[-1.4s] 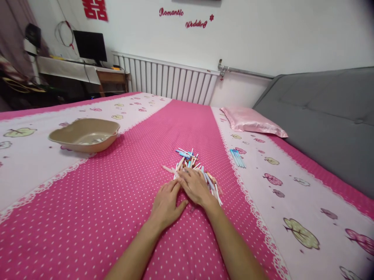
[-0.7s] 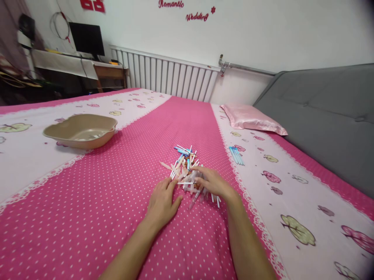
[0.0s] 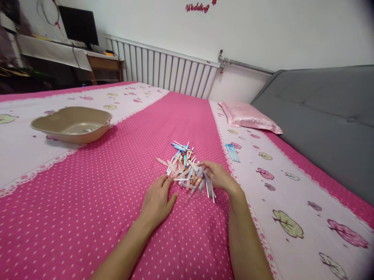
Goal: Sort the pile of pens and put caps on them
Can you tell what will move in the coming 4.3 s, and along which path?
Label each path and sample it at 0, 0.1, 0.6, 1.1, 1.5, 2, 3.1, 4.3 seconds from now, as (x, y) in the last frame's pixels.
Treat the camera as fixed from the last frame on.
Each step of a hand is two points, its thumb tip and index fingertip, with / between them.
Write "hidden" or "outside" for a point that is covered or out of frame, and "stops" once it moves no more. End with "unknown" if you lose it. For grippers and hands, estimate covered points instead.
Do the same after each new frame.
translucent pale blue pen barrel: hidden hidden (201, 171) (202, 162) (168, 170) (163, 177) (178, 187) (178, 186)
thin white pen refill: (182, 180) (182, 180) (182, 180) (182, 180) (178, 180) (174, 180) (201, 155) (187, 161)
left hand: (175, 192)/(173, 178) (175, 192)/(174, 178) (175, 192)/(174, 178) (175, 187)/(172, 176) (173, 179)/(174, 174) (167, 178)/(166, 178) (176, 192)/(178, 193) (175, 195)/(179, 193)
right hand: (208, 170)/(197, 166) (206, 171)/(195, 161) (204, 177)/(205, 178) (204, 170)/(203, 164) (172, 182)/(171, 176) (180, 180)/(178, 176) (197, 159)/(209, 137) (186, 166)/(190, 143)

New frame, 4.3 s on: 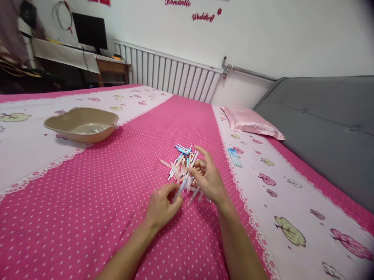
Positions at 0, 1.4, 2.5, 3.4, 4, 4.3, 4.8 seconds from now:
translucent pale blue pen barrel: (182, 187) (176, 180) stops
left hand: (178, 196)/(182, 195) (174, 188)/(177, 188) stops
right hand: (190, 168)/(195, 146) (184, 169)/(183, 170) (182, 171)/(183, 170) (189, 167)/(189, 165) (206, 175)/(207, 177) (198, 178)/(203, 175) (194, 181)/(199, 175)

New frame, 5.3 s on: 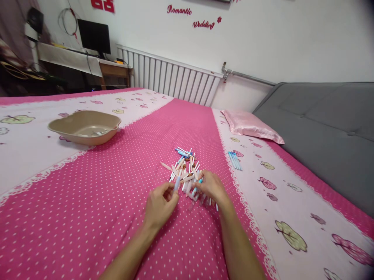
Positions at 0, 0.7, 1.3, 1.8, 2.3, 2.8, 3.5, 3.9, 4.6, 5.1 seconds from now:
bright blue upper pen tube: (200, 181) (199, 166) (199, 169) (196, 171) (194, 173) stops
right hand: (196, 183)/(199, 181) (204, 165)/(201, 161) (205, 162)/(203, 160) (200, 165)/(197, 162) (195, 166)/(194, 164) (189, 175)/(188, 165) (188, 177)/(188, 164) (189, 178)/(187, 165) (188, 179)/(187, 166) (187, 181)/(186, 167)

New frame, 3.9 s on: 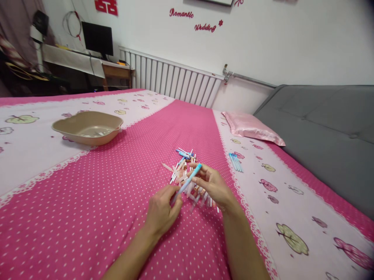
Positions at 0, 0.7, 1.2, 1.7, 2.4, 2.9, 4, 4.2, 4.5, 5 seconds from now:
translucent pale blue pen barrel: (183, 187) (183, 187) (183, 187) (182, 188) (182, 188) (182, 187) (181, 187) (181, 188) (181, 187) (181, 199)
bright blue upper pen tube: (195, 171) (194, 172) (194, 172) (194, 172) (192, 171) (192, 172) (191, 171) (190, 172) (189, 170) (187, 171)
left hand: (179, 195)/(182, 193) (178, 195)/(182, 194) (179, 195)/(183, 193) (180, 196)/(183, 192) (179, 195)/(182, 192) (179, 195)/(182, 192) (179, 195)/(181, 191) (179, 195)/(182, 193) (180, 194)/(184, 190) (183, 193)/(190, 195)
right hand: (191, 179)/(188, 166) (189, 179)/(188, 167) (188, 181)/(187, 168) (188, 181)/(187, 168) (189, 180)/(187, 163) (187, 180)/(185, 166) (185, 181)/(183, 167) (183, 182)/(183, 169) (182, 178)/(183, 166) (186, 180)/(180, 166)

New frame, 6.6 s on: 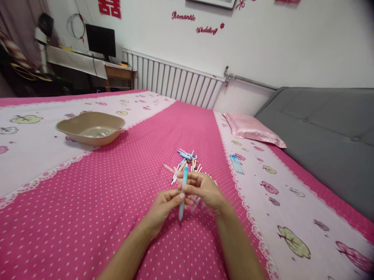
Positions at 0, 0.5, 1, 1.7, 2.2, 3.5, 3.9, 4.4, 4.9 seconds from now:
translucent pale blue pen barrel: (182, 204) (181, 202) (173, 199) (173, 200) (171, 200) (170, 200) (170, 201) (177, 186) (188, 191)
bright blue upper pen tube: (185, 176) (184, 176) (174, 176) (175, 177) (172, 176) (172, 176) (172, 176) (181, 173) (195, 180)
small blue pen cap: hidden hidden hidden hidden hidden (189, 165) (189, 166) (192, 159) (202, 170)
left hand: (186, 193)/(193, 198) (187, 194)/(190, 199) (178, 187)/(178, 191) (180, 187)/(179, 192) (177, 187)/(176, 192) (177, 186)/(177, 192) (177, 186)/(177, 193) (180, 190)/(183, 189) (189, 197)/(191, 192)
right hand: (182, 189)/(178, 176) (179, 188)/(176, 178) (199, 172)/(204, 166) (194, 172)/(194, 165) (190, 163)/(190, 157) (192, 168)/(186, 164) (192, 167)/(188, 165) (191, 162)/(192, 157) (202, 173)/(202, 167)

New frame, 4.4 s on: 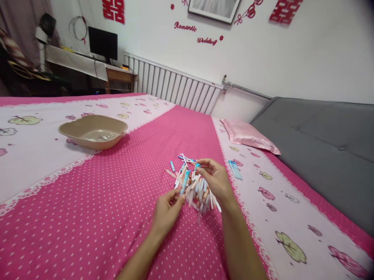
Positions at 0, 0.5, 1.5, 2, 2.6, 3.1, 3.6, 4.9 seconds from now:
translucent pale blue pen barrel: (182, 191) (193, 197) (193, 198) (193, 200) (192, 202) (183, 192) (164, 185) (231, 169)
bright blue upper pen tube: (186, 179) (200, 186) (199, 186) (199, 189) (198, 190) (188, 178) (164, 170) (234, 155)
small blue pen cap: (198, 166) (208, 176) (204, 180) (205, 181) (204, 181) (191, 171) (163, 161) (235, 148)
left hand: (186, 195)/(188, 194) (194, 202)/(195, 198) (195, 204)/(197, 202) (197, 206)/(197, 205) (197, 207)/(195, 208) (189, 197)/(186, 197) (171, 187)/(166, 187) (211, 235)/(212, 217)
right hand: (197, 168)/(197, 163) (208, 179)/(208, 173) (207, 183)/(203, 175) (207, 182)/(204, 177) (206, 182)/(204, 178) (201, 184)/(202, 172) (165, 209)/(168, 206) (230, 179)/(230, 179)

